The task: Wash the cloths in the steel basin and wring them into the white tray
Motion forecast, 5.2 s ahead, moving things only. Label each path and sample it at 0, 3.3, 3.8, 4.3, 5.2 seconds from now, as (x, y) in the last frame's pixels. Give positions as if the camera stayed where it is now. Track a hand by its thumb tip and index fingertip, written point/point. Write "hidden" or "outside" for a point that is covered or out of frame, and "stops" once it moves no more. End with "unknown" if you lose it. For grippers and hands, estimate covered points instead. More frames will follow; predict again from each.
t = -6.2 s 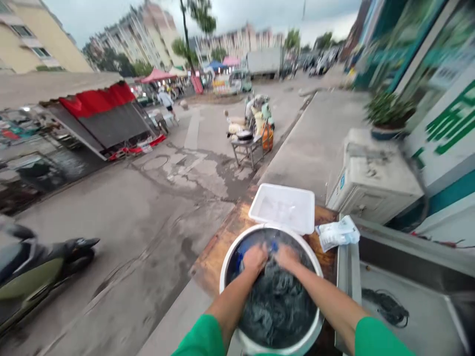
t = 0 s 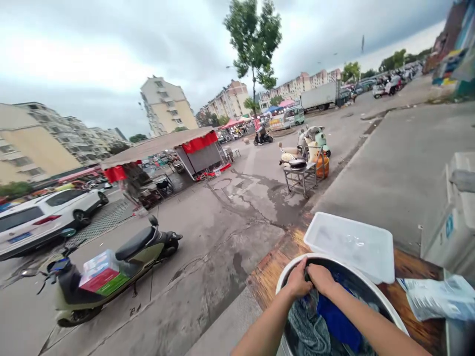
small grey cloth: (307, 276) (317, 294) (319, 290) (356, 241) (354, 245)
blue cloth: (338, 318) (338, 318) (338, 318) (338, 318) (329, 278)
left hand: (311, 287)/(308, 259) (334, 266)/(331, 263) unknown
right hand: (314, 272)/(308, 274) (313, 298)/(317, 294) (323, 312)/(320, 304) (338, 261)/(349, 255) (327, 253)/(326, 249)

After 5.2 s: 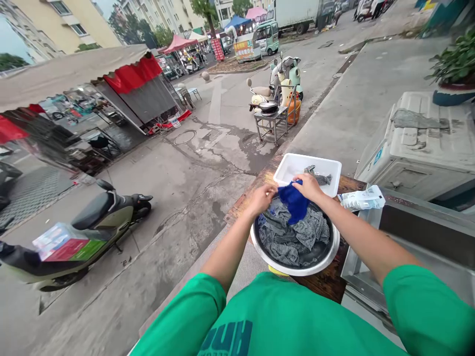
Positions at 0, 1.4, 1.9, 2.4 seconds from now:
blue cloth: (293, 201) hidden (284, 209) (290, 200)

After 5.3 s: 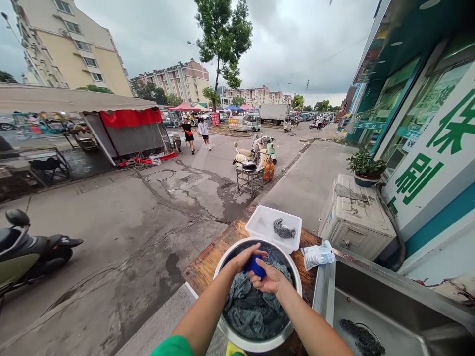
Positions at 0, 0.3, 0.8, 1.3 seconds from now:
left hand: (259, 246)/(264, 254) (247, 242)/(256, 240) (261, 246)/(262, 249) (251, 246)/(252, 249)
right hand: (254, 258)/(253, 267) (253, 256)/(245, 255) (247, 273)/(250, 272) (254, 275)/(255, 271)

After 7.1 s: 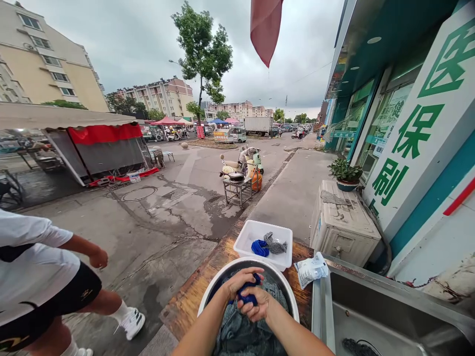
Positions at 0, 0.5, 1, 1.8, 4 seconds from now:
blue cloth: (249, 291) (244, 287) (246, 276) (258, 246) (258, 246)
blue cloth: hidden (221, 291) (225, 288) (230, 284) (240, 275)
left hand: (254, 281)/(261, 272) (251, 265)/(253, 266) (236, 266)/(241, 269) (240, 269)/(239, 269) (233, 284)/(233, 275)
right hand: (239, 295)/(241, 297) (236, 307)/(241, 298) (240, 290)/(244, 288) (239, 293)/(234, 278) (252, 281)/(249, 273)

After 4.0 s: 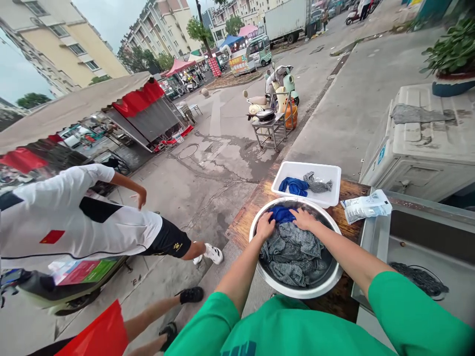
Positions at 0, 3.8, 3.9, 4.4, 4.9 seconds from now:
blue cloth: (281, 214) (281, 231) (281, 233) (287, 200) (293, 190)
left hand: (275, 221)/(274, 213) (284, 220)/(285, 215) (283, 220)/(284, 217) (276, 214)/(274, 216) (276, 240)/(270, 234)

